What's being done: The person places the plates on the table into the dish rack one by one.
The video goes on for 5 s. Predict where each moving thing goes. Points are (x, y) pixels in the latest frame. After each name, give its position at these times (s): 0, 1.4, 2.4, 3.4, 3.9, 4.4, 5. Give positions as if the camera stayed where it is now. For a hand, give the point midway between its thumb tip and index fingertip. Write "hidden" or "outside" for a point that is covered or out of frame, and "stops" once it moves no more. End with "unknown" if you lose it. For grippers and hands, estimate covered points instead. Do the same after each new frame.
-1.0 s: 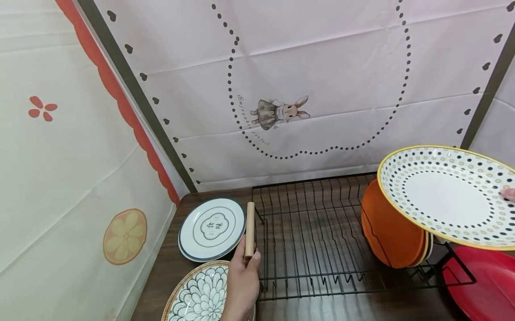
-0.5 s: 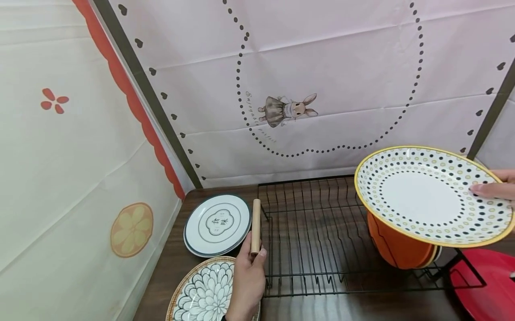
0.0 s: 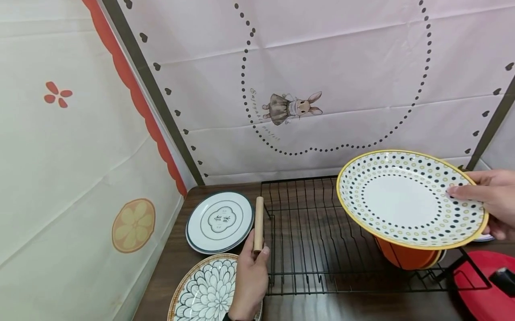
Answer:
yellow-rimmed polka-dot plate: hidden (363, 198) (335, 200) (320, 204) (306, 206) (292, 214) (270, 227)

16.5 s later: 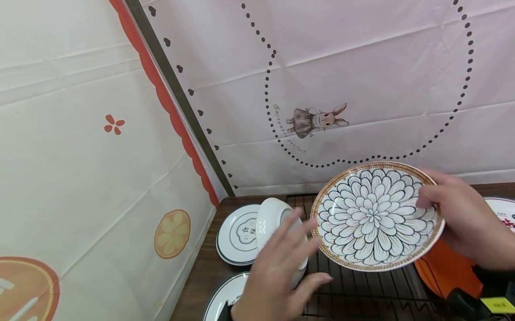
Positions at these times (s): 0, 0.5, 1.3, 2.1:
petal-patterned plate with brown rim: (377, 216) (337, 214) (313, 238) (296, 245)
left hand: (314, 255) (257, 265) (282, 276) (283, 276)
right hand: (397, 183) (328, 168) (286, 196) (268, 200)

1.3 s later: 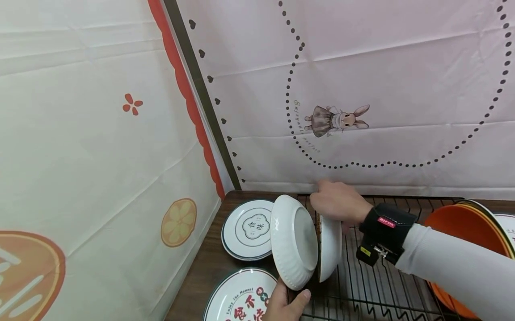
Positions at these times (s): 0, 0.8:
petal-patterned plate with brown rim: (330, 239) (311, 245)
right hand: (304, 195) (284, 197)

